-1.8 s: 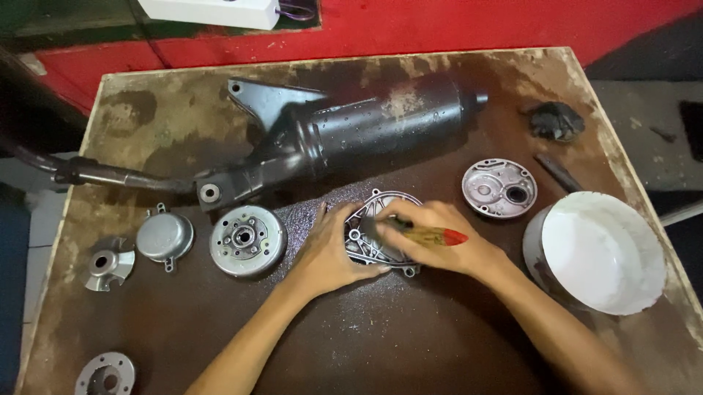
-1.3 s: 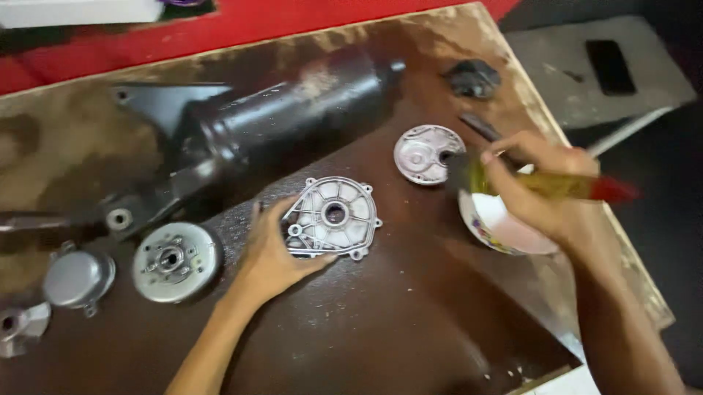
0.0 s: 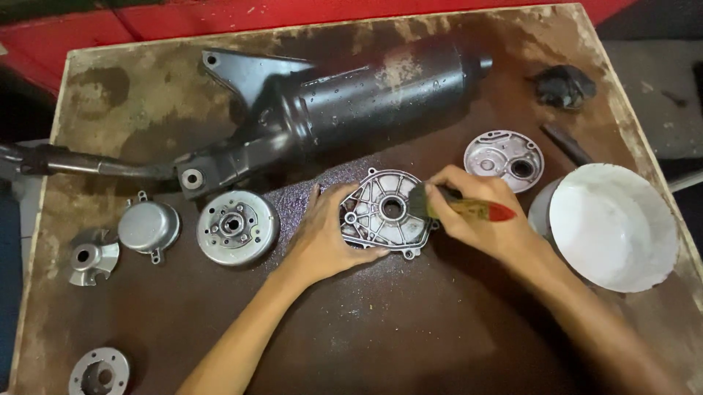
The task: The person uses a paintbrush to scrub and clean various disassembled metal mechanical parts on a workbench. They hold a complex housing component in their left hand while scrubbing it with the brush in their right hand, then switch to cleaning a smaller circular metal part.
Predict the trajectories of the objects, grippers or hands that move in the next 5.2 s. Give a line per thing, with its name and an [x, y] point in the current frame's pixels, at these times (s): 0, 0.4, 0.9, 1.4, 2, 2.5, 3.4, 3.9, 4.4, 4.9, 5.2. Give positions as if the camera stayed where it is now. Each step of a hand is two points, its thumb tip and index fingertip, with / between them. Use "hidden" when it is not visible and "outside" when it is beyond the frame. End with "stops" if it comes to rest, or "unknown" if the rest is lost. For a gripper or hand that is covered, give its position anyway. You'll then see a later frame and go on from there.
paintbrush with red-tipped yellow handle: [460, 207] [443, 210] [409, 200] [415, 215] [418, 214] [426, 209] [424, 210] [430, 209] [435, 206] [430, 204] [429, 209]
right hand: [430, 191]/[433, 189] [407, 209]/[408, 211] [372, 205]/[375, 206] [375, 208]/[377, 207] [383, 195]/[386, 192] [393, 190]/[394, 193] [389, 199]/[391, 199] [394, 197]/[397, 198] [399, 194]/[401, 199] [398, 187]/[400, 189] [394, 197]/[397, 199]

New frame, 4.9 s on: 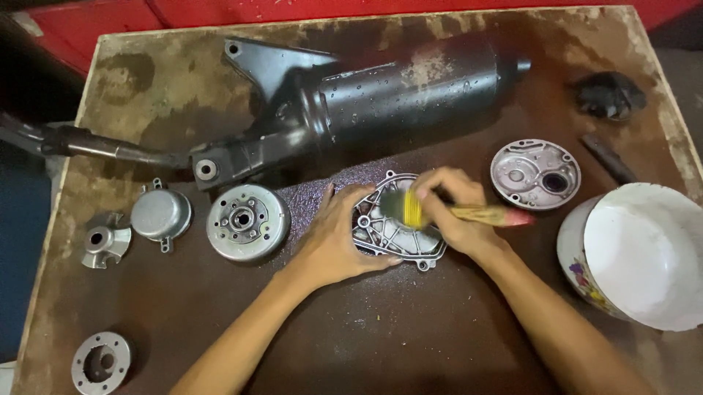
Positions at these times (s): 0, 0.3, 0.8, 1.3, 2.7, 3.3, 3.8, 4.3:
right hand: [421, 192]/[423, 194] [416, 203]/[420, 206] [426, 194]/[426, 197] [422, 188]/[425, 191] [427, 193]/[428, 195] [428, 179]/[428, 179] [423, 193]/[424, 194] [413, 201]/[417, 202]

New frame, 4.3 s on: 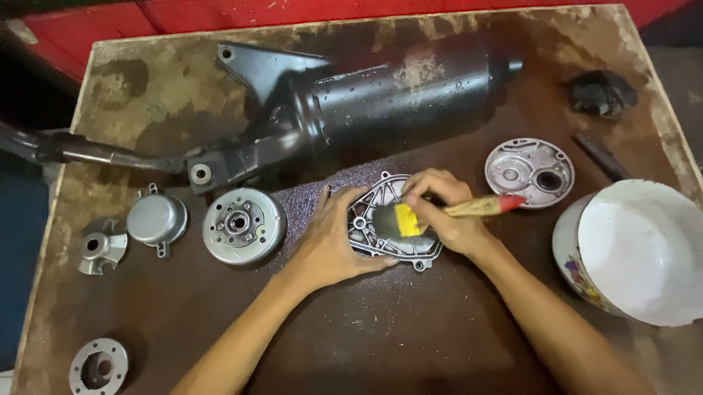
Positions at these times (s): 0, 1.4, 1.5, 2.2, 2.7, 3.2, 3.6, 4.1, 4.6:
right hand: [409, 202]/[413, 204] [419, 184]/[421, 185] [414, 205]/[415, 206] [416, 191]/[420, 194] [416, 199]/[419, 201] [419, 203]/[421, 203] [420, 186]/[420, 185] stops

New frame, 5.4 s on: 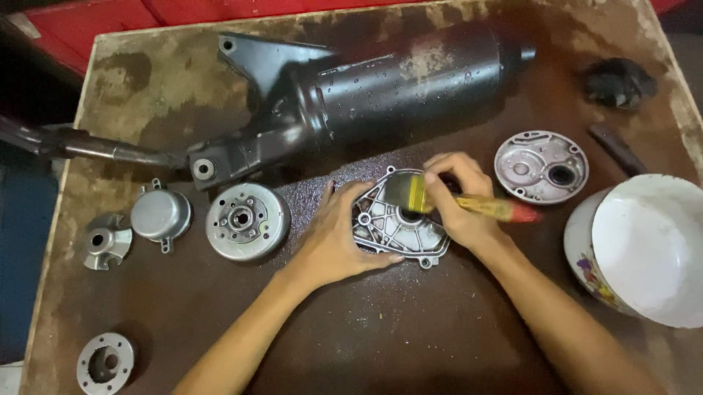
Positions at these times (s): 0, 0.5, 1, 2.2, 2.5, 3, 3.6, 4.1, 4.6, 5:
right hand: [428, 178]/[432, 178] [435, 184]/[433, 181] [432, 190]/[430, 190] [431, 194]/[431, 191] [426, 191]/[431, 192] [416, 201]/[420, 204] [426, 188]/[427, 189] [425, 193]/[426, 192] [428, 194]/[428, 193] [434, 183]/[435, 184]

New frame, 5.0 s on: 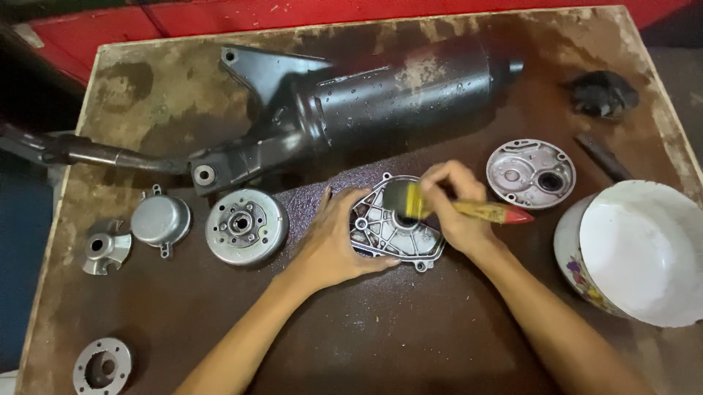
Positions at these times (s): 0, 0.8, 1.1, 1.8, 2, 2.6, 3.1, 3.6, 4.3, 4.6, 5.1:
paintbrush with red-tipped yellow handle: [455, 206] [448, 210] [441, 209] [432, 194] [434, 200] [431, 202] [429, 202] [458, 220] [494, 219] [573, 260] [689, 259]
right hand: [427, 188]/[428, 189] [417, 190]/[421, 190] [402, 203]/[405, 200] [394, 182]/[404, 179] [395, 200]/[399, 200] [397, 194]/[402, 187] [395, 195]/[400, 186] [420, 209]/[424, 201] [456, 202]/[463, 199] [514, 223]/[517, 213] [643, 255]/[653, 260]

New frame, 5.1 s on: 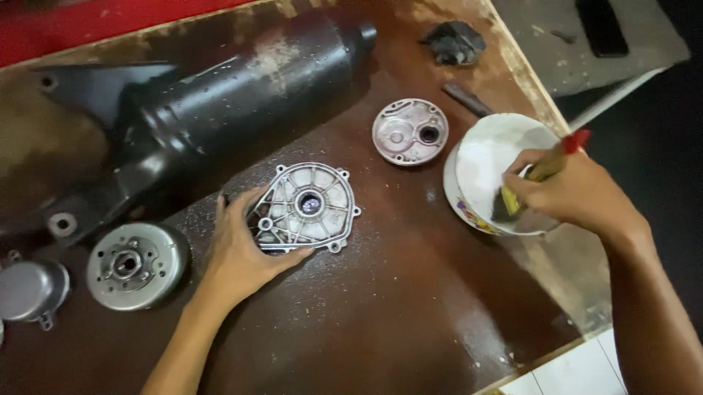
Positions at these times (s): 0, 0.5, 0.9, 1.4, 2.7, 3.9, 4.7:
paintbrush with red-tipped yellow handle: [538, 176] [377, 193] [377, 201] [339, 201] [326, 207] [314, 187] [384, 188]
right hand: [507, 182]/[517, 183] [338, 197]/[340, 191] [341, 191]/[344, 188] [301, 195]/[305, 192] [290, 206]/[288, 202] [281, 192]/[276, 184] [356, 177]/[350, 178]

